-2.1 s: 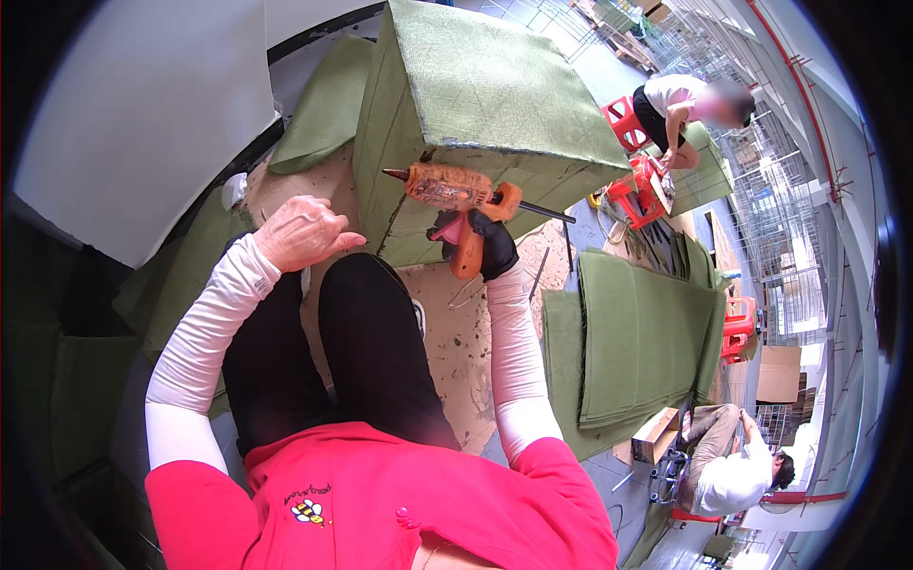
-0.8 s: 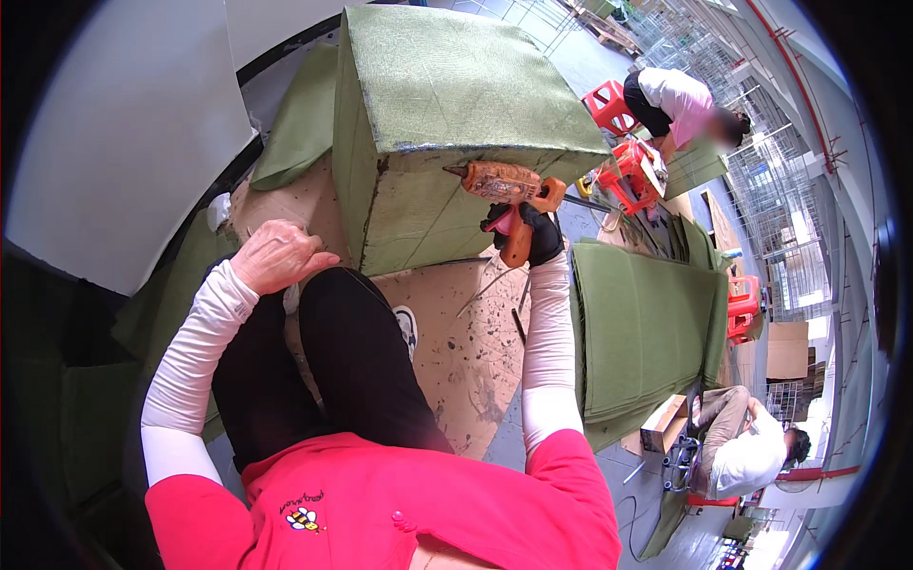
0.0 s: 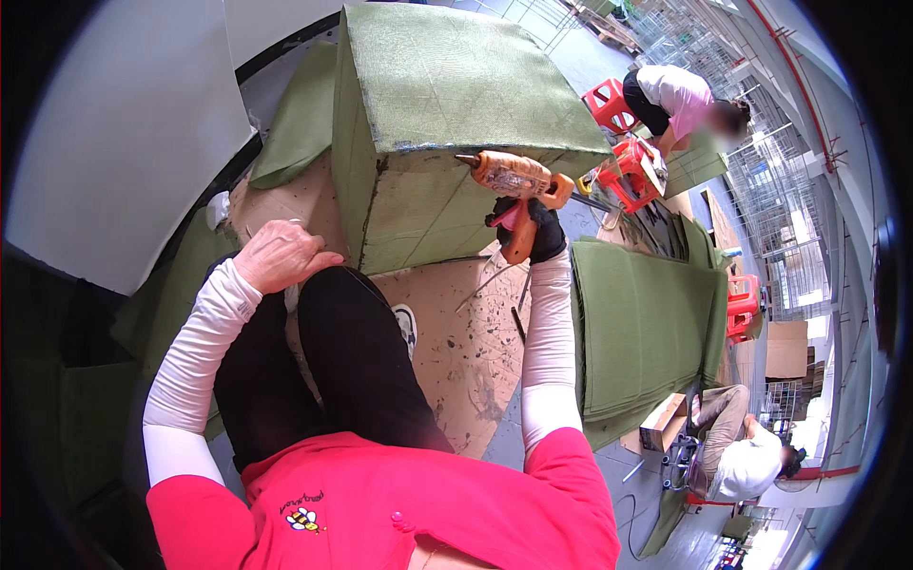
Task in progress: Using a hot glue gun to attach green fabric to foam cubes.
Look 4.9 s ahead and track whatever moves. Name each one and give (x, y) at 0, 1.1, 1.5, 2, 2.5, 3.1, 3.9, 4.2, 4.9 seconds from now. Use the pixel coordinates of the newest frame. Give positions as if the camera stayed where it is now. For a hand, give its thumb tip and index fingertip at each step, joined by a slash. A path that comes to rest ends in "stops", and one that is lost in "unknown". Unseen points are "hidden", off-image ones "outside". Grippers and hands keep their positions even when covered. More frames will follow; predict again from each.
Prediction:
orange hot glue gun: (519, 180) (561, 189) (556, 213) (509, 194) (491, 197) (439, 195) (442, 202) (417, 202) (525, 283)
right hand: (531, 205)/(512, 190) (568, 209)/(534, 201) (560, 233)/(532, 231) (522, 221)/(479, 213) (499, 218)/(462, 218) (454, 225)/(422, 204) (458, 231)/(421, 215) (429, 228)/(400, 218) (531, 299)/(498, 293)

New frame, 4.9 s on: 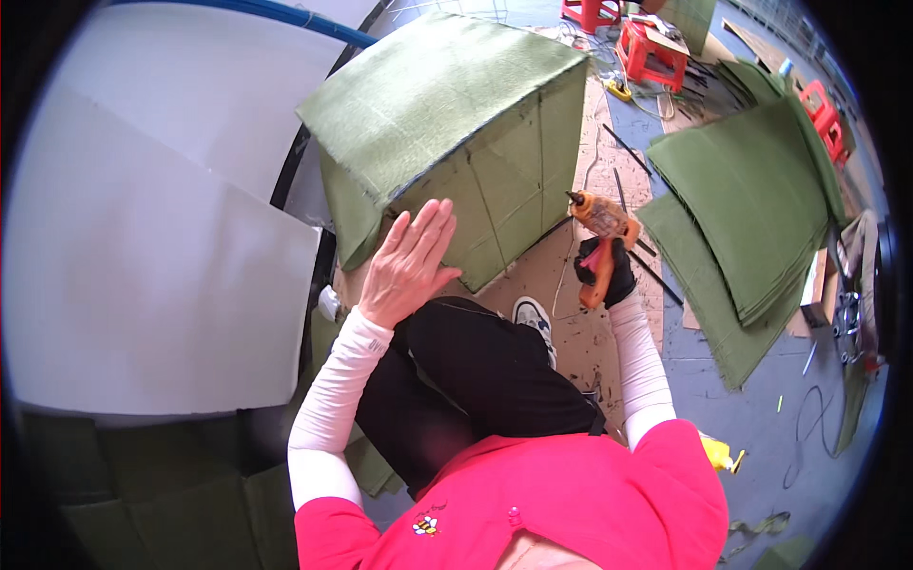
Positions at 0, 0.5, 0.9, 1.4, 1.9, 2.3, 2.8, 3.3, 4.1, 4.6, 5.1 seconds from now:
orange hot glue gun: (605, 225) (629, 231) (649, 133) (633, 111) (582, 163) (598, 203) (643, 226) (645, 231) (502, 213) (320, 233) (320, 231)
green fabric-covered cube: (456, 145) (456, 145) (456, 145) (460, 140) (403, 160) (390, 153) stops
left hand: (452, 273)/(450, 218) (459, 270)/(451, 228) (439, 272)/(400, 264) (429, 252)/(416, 250) (321, 256)/(332, 242) (349, 241)/(311, 234) unknown
right hand: (618, 237)/(586, 248) (644, 244)/(608, 247) (658, 148)/(614, 118) (634, 126)/(601, 111) (599, 181)/(553, 160) (611, 221)/(577, 194) (645, 244)/(618, 225) (646, 247)/(622, 231) (483, 259)/(483, 234) (338, 265)/(330, 255) (336, 255)/(333, 249)

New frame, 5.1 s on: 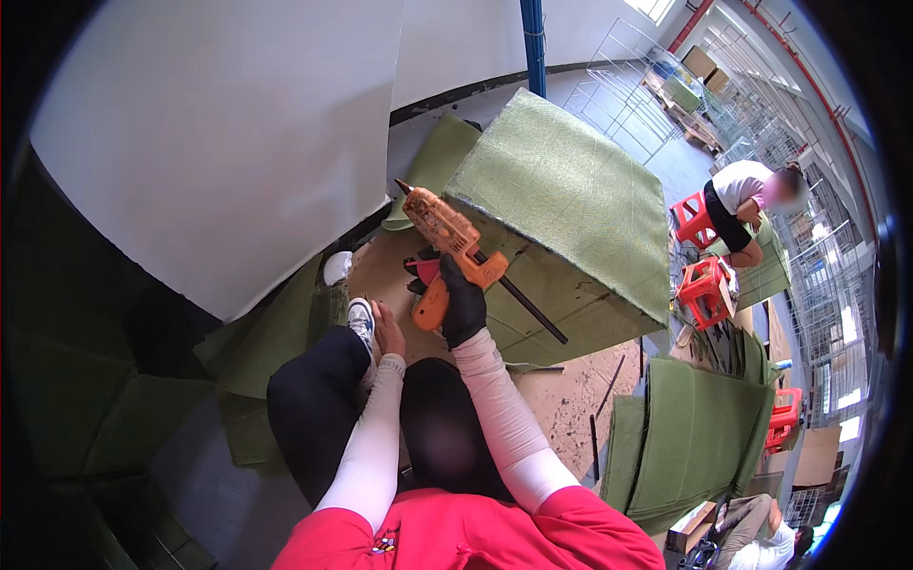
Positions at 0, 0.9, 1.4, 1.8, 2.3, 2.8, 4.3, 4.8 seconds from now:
orange hot glue gun: (448, 234) (443, 228) (449, 254) (501, 253) (495, 265) (514, 261) (598, 382) (591, 396)
left hand: (380, 305)/(371, 301) (381, 314)/(390, 319) (376, 318)/(387, 321) (375, 317)/(386, 324) (370, 319)/(381, 323) (369, 318)/(378, 323) (554, 283)/(551, 276) (563, 279)/(560, 277)
right hand: (445, 268)/(440, 257) (447, 255)/(442, 247) (451, 277)/(442, 270) (510, 281)/(495, 273) (514, 287)/(490, 276) (541, 285)/(510, 269) (610, 403)/(579, 393) (603, 417)/(570, 409)

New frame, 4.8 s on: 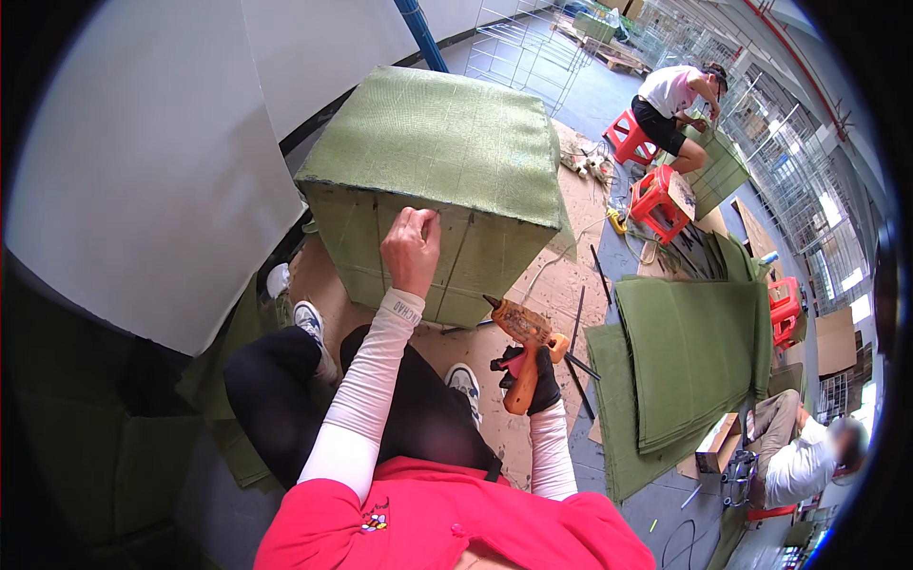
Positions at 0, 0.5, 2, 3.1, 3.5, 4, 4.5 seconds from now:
orange hot glue gun: (528, 331) (533, 339) (530, 345) (610, 359) (602, 370) (607, 375) (613, 334)
left hand: (435, 218)/(431, 217) (436, 218)/(432, 223) (441, 217)/(432, 222) (424, 231)/(426, 225) (424, 230)/(426, 229) (424, 231)/(426, 228) (304, 254)/(314, 245)
right hand: (547, 348)/(513, 349) (551, 358)/(518, 356) (547, 364)/(522, 357) (577, 379)/(610, 362) (571, 393)/(600, 376) (567, 401)/(608, 375) (599, 348)/(587, 332)

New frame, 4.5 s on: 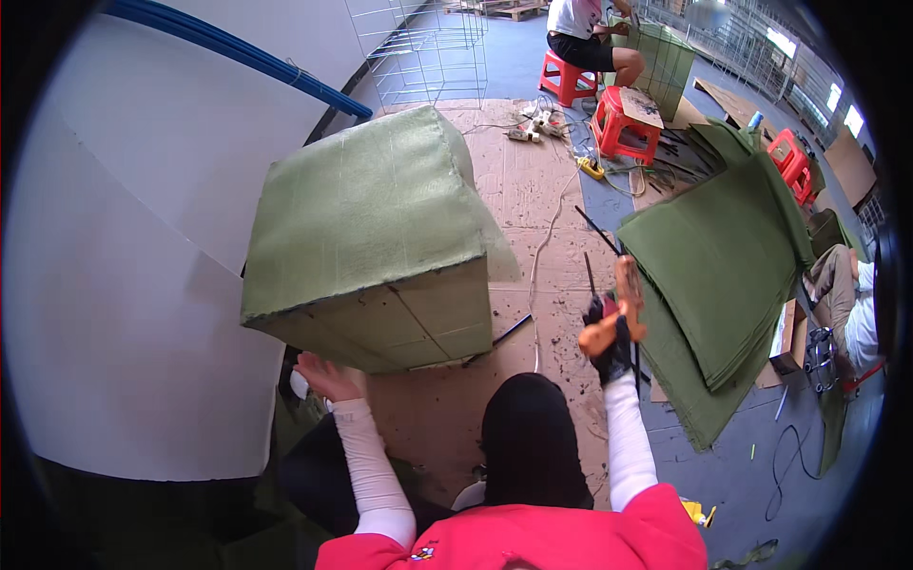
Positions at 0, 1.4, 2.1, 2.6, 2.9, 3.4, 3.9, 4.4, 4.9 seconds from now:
orange hot glue gun: (623, 302) (578, 167) (645, 278) (672, 314) (620, 350) (555, 351) (566, 348) (579, 354) (596, 349)
green fabric-covered cube: (374, 245) (411, 245) (418, 254) (413, 279) (413, 279) (411, 280) (409, 271) (395, 275) (379, 280)
left hand: (294, 367)/(302, 352) (273, 278)/(284, 273) (225, 269)/(245, 252) (426, 356)/(388, 310) (337, 378)/(289, 365) (346, 359)/(323, 351) (347, 352)/(340, 348) (346, 348)/(336, 336) (353, 350)/(340, 344)
right hand: (614, 324)/(596, 312) (577, 189)/(561, 180) (638, 283)/(627, 270) (650, 354)/(640, 310) (601, 401)/(590, 351) (552, 402)/(534, 363) (559, 398)/(544, 362) (573, 401)/(560, 365) (590, 399)/(578, 361)

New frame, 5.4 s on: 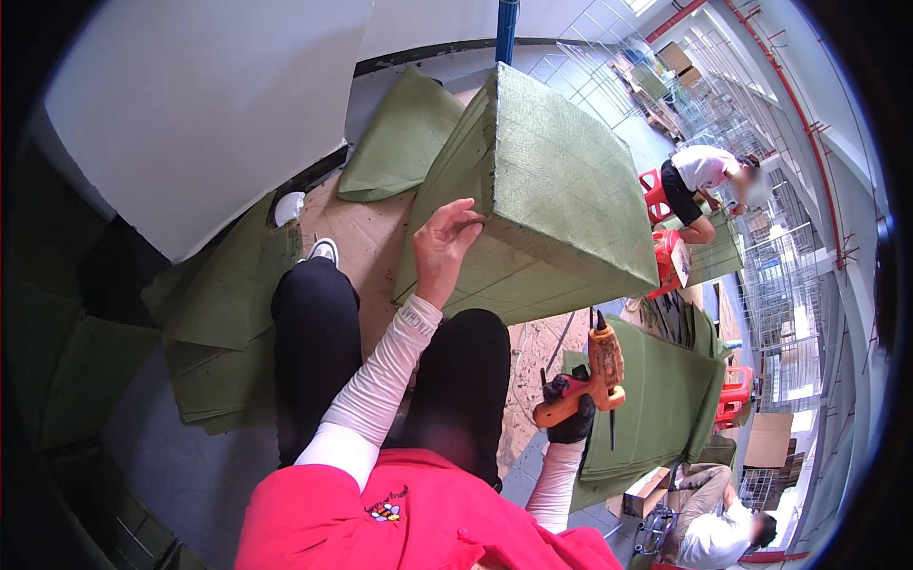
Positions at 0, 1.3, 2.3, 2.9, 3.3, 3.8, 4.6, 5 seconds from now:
orange hot glue gun: (602, 368) (617, 222) (564, 178) (565, 174) (564, 173) (572, 162) (584, 165) (625, 205)
green fabric-covered cube: (531, 202) (495, 188) stops
left hand: (477, 228)/(472, 203) (493, 252)/(463, 213) (499, 257)/(463, 222) (498, 256)/(463, 222) (502, 259)/(468, 224) (500, 258)/(470, 225) (497, 255)/(468, 220) (494, 252)/(466, 218)
right hand: (586, 401)/(578, 369) (640, 253)/(637, 215) (606, 204)/(590, 160) (598, 204)/(583, 161) (594, 207)/(581, 164) (596, 204)/(581, 163) (628, 191)/(624, 160) (671, 211)/(664, 184)

